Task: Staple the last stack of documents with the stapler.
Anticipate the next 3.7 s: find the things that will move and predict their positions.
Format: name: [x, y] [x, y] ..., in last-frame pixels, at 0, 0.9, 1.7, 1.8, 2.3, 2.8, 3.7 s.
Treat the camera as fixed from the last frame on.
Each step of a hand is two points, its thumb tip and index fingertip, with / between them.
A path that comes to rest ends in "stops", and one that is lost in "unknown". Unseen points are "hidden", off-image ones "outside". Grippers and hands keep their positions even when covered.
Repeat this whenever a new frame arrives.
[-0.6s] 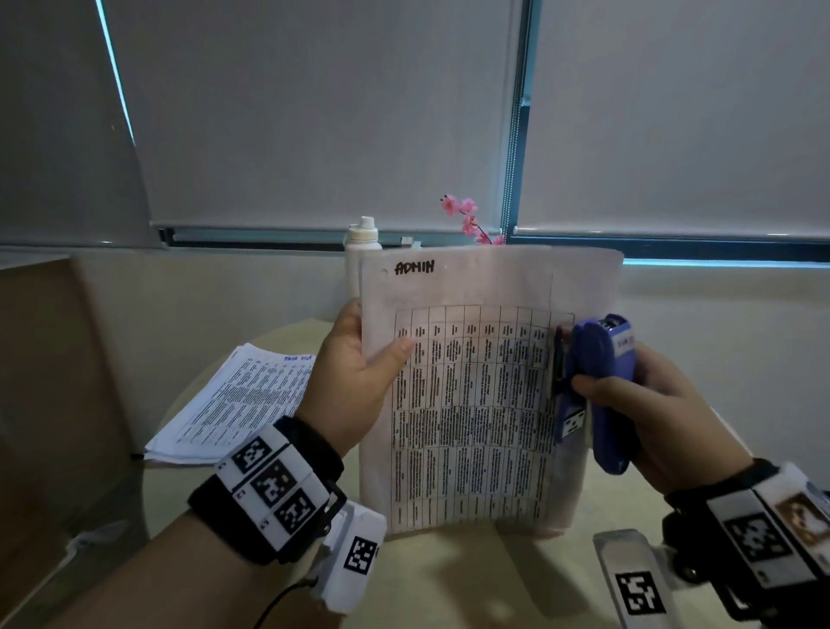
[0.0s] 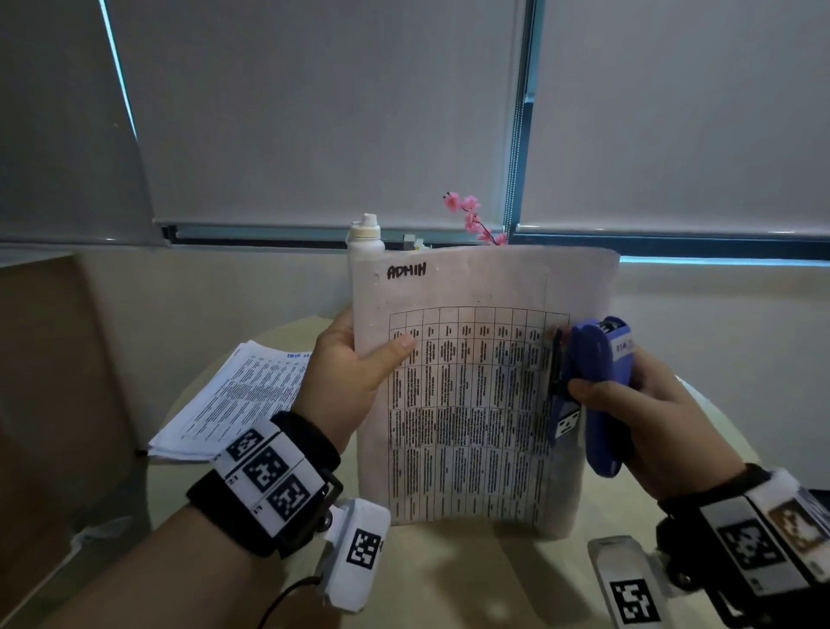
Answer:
blue stapler: [597, 389] [549, 407] [499, 440] [499, 437] [500, 437] [505, 401] [493, 402]
printed document marked ADMIN: [473, 389] [395, 547] [393, 566] [391, 565] [392, 565] [402, 576] [405, 589]
left hand: [407, 337]/[407, 317] [428, 461]/[415, 444] [438, 453]/[430, 448] [444, 448]/[430, 447] [449, 445]/[433, 442] [452, 450]/[439, 446] [459, 459]/[446, 452]
right hand: [565, 388]/[553, 348] [547, 361]/[549, 375] [497, 402]/[486, 416] [496, 399]/[487, 411] [493, 402]/[481, 409] [499, 365]/[498, 378] [495, 354]/[485, 385]

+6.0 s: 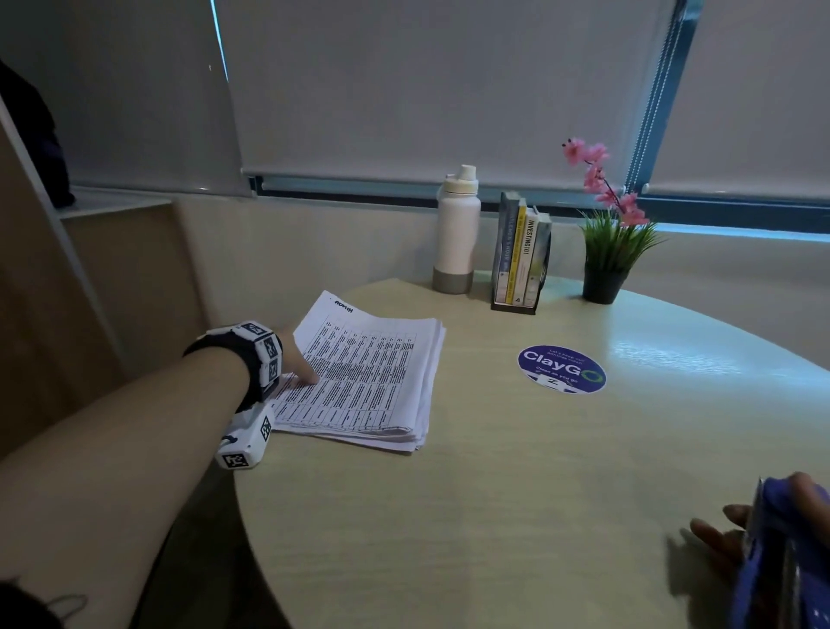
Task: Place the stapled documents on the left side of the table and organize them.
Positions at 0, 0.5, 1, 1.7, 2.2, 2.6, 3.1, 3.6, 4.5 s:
printed document marked ADMIN: hidden hidden [346, 365] [530, 323] [685, 291] [684, 356] [702, 384] [682, 399] [647, 392]
thick stack of printed documents: [370, 396] [370, 396] [411, 397] [563, 344] [716, 301] [708, 363] [684, 386] [690, 404] [712, 414]

